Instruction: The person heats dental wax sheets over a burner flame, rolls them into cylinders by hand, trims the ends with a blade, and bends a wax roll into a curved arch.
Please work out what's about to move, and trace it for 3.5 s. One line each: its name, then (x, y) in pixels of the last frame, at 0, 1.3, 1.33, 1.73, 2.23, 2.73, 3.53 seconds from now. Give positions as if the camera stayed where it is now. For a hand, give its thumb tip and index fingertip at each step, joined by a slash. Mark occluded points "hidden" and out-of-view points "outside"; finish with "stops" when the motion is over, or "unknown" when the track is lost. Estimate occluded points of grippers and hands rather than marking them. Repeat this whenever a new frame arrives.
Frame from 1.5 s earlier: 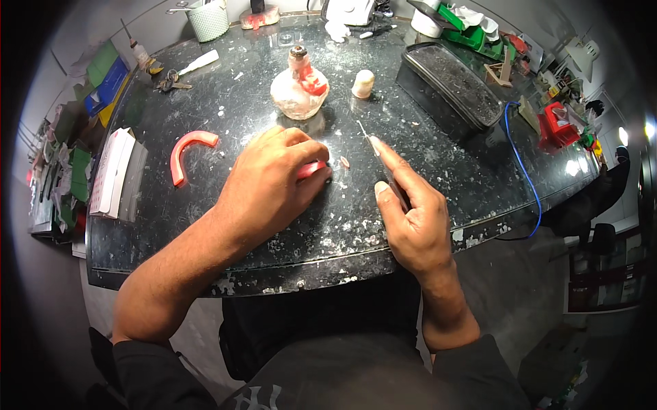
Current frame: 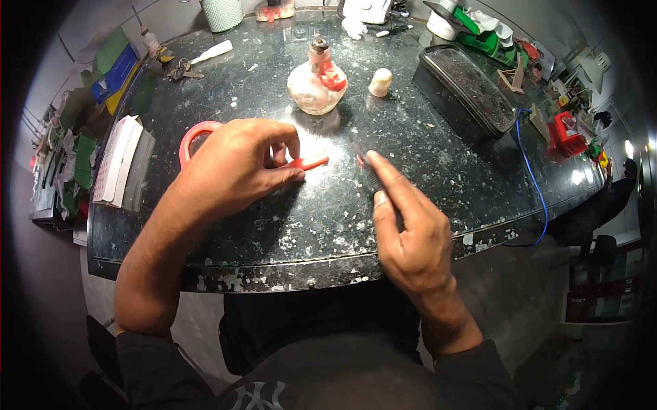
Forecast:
red wax roll: (300, 165) (298, 163) (298, 163) (299, 164) (299, 164) (300, 163) (179, 59)
thin metal wax knife: (365, 164) (327, 161) (327, 161) (327, 164) (324, 165) (327, 167) (370, 156)
left hand: (298, 188)/(292, 155) (317, 167)/(309, 154) (317, 166)/(310, 154) (317, 167)/(312, 157) (317, 166)/(312, 158) (315, 164)/(312, 155) (175, 36)/(187, 28)
right hand: (383, 198)/(377, 152) (339, 224)/(341, 166) (339, 224)/(340, 166) (340, 222)/(336, 168) (343, 219)/(338, 172) (343, 211)/(336, 167) (374, 165)/(374, 148)

